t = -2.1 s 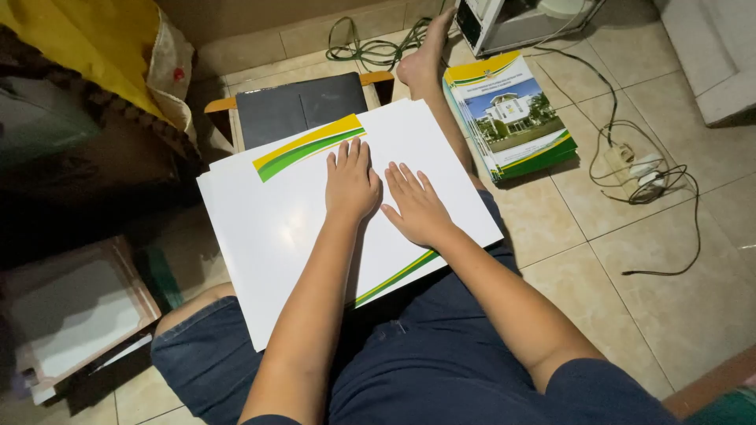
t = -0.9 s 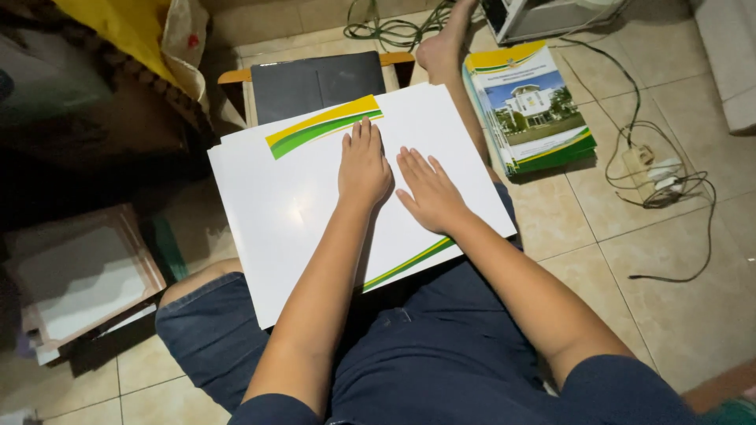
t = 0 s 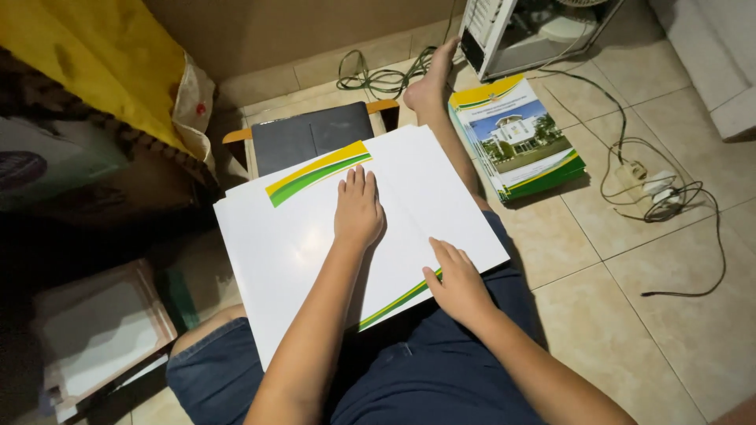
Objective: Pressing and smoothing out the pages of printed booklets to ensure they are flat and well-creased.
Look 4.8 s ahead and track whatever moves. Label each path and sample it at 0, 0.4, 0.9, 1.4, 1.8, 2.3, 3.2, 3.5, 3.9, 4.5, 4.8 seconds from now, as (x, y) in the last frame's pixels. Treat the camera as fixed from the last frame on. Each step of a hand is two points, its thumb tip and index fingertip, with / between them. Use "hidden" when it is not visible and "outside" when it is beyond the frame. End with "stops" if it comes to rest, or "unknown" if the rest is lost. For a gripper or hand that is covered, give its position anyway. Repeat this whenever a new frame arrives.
right hand: (425, 268)/(431, 239) (411, 241)/(399, 223) (411, 226)/(402, 203) (396, 228)/(395, 200) (376, 187)/(376, 160) (373, 181)/(372, 156) (376, 189)/(372, 165) (384, 200)/(381, 176) (381, 202)/(380, 178) (374, 187)/(376, 163) (388, 212)/(392, 188)

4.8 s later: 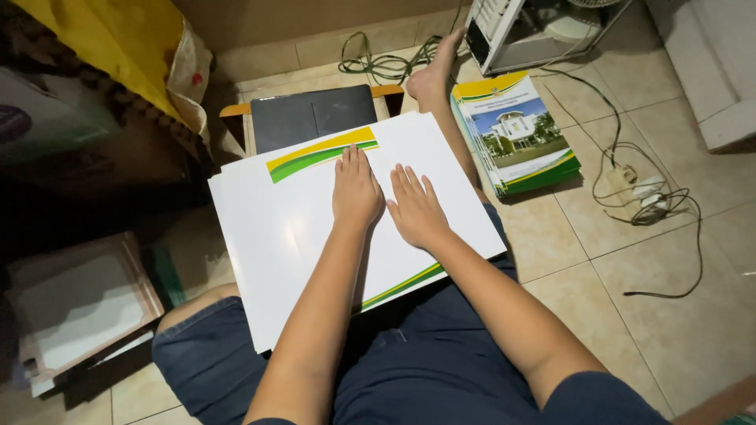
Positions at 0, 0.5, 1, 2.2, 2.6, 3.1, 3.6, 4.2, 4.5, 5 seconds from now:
left hand: (370, 173)/(361, 152) (368, 173)/(359, 153) (371, 173)/(362, 153) (405, 196)/(395, 170) (388, 154)/(377, 133) (381, 183)/(372, 156) (378, 183)/(371, 157) (378, 182)/(371, 161) (377, 184)/(370, 161) (385, 184)/(378, 160)
right hand: (388, 199)/(393, 175) (381, 190)/(386, 164) (370, 158)/(375, 135) (411, 236)/(416, 208) (413, 239)/(418, 210) (383, 179)/(387, 154) (399, 223)/(400, 196) (382, 183)/(376, 158) (386, 189)/(382, 163) (394, 201)/(399, 176)

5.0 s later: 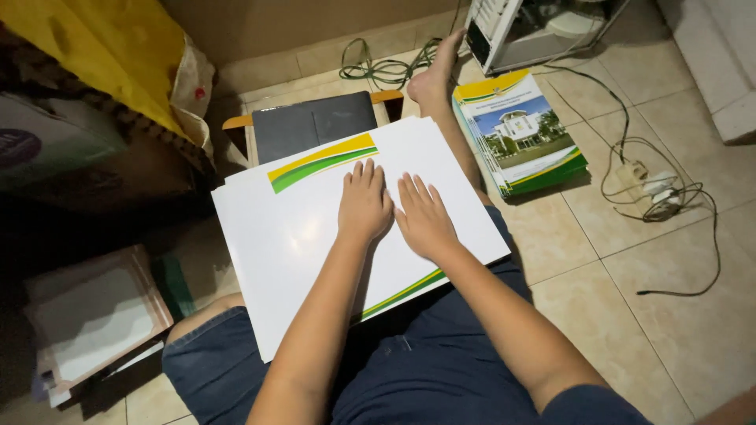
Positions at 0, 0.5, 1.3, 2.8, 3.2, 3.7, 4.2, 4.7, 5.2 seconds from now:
folded booklet cover with yellow-green bands and building photo: (348, 226) (348, 227) (346, 227) (376, 205) (397, 214) (460, 163) (534, 124) (518, 127) (518, 130)
left hand: (387, 191)/(379, 168) (400, 179)/(387, 154) (409, 202)/(402, 177) (404, 239)/(401, 257) (401, 257)/(392, 255) (377, 191)/(375, 181) (370, 207)/(371, 192) (371, 208)/(373, 195) (374, 207)/(377, 196)
right hand: (395, 208)/(400, 183) (413, 242)/(418, 213) (412, 242)/(416, 219) (413, 268)/(415, 260) (470, 255)/(462, 241) (501, 235)/(501, 214) (540, 184)/(550, 177) (530, 175)/(539, 180) (491, 198)/(486, 199)

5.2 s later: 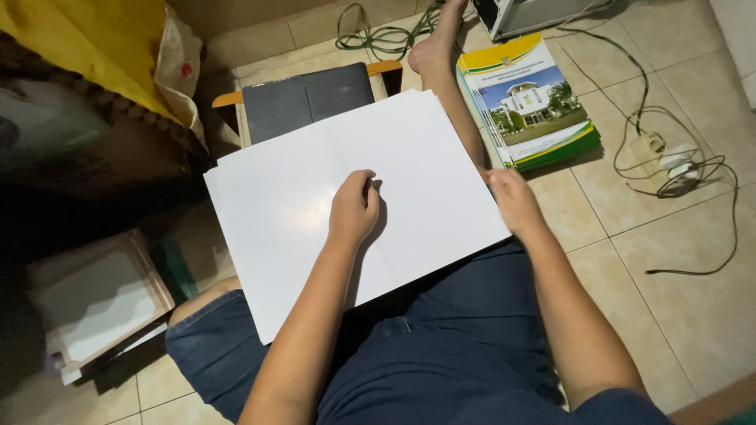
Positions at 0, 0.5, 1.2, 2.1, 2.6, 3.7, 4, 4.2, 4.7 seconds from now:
white booklet cover sheet with yellow-green bands: (354, 207) (354, 206) (353, 207) (333, 216) stops
left hand: (370, 188)/(374, 176) (371, 187)/(376, 175) (336, 200)/(343, 192) (292, 207)/(242, 174) (370, 171)/(355, 147) (369, 163)/(356, 150) (371, 165)/(355, 150) (370, 165)/(355, 151) (367, 163)/(345, 145)
right hand: (493, 177)/(488, 177) (479, 192)/(483, 171) (485, 180)/(463, 161) (380, 219)/(386, 190) (395, 212)/(386, 191) (366, 190)/(364, 163) (369, 206)/(369, 180) (364, 188)/(360, 161) (368, 197)/(364, 170)

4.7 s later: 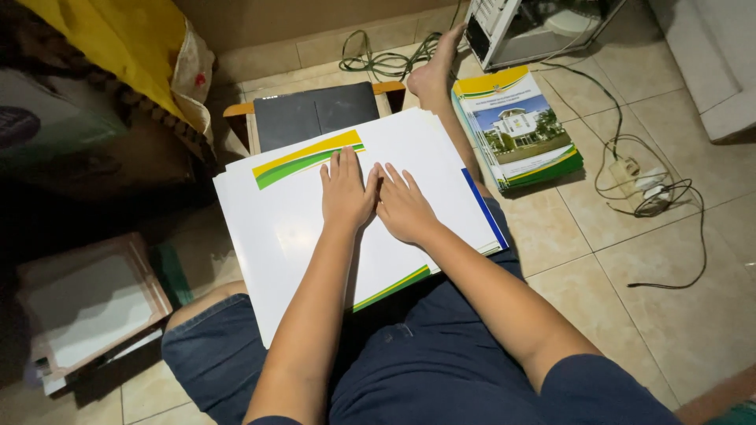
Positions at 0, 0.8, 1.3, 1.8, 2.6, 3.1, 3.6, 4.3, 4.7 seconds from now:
right hand: (377, 199)/(372, 175) (373, 192)/(363, 167) (369, 192)/(364, 168) (362, 181)/(358, 155) (366, 188)/(356, 164) (361, 183)/(352, 156) (359, 173)/(351, 148) (357, 167)/(357, 140) (364, 176)/(367, 150)

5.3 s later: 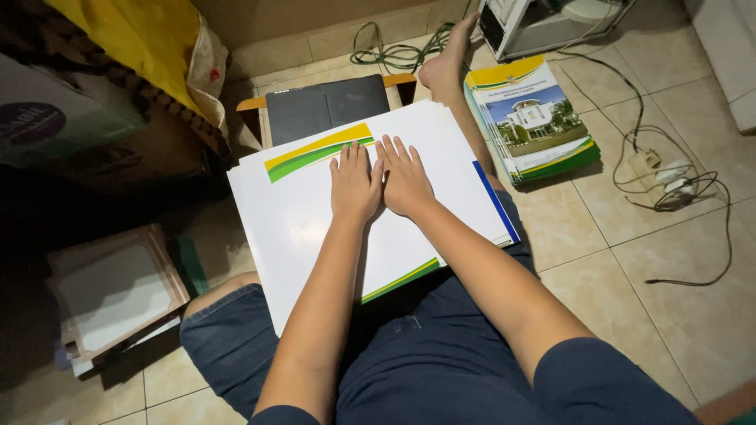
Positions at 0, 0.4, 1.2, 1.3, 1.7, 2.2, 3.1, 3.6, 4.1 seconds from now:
left hand: (382, 161)/(363, 149) (380, 160)/(364, 148) (381, 160)/(364, 148) (380, 159)/(363, 148) (378, 157)/(362, 147) (379, 159)/(361, 148) (379, 159)/(361, 148) (379, 159)/(361, 146) (367, 164)/(360, 146)
right hand: (374, 172)/(378, 145) (369, 163)/(373, 136) (377, 178)/(374, 147) (381, 182)/(376, 154) (365, 158)/(364, 133) (378, 176)/(370, 148) (364, 159)/(366, 131) (380, 179)/(375, 151) (378, 191)/(378, 164)

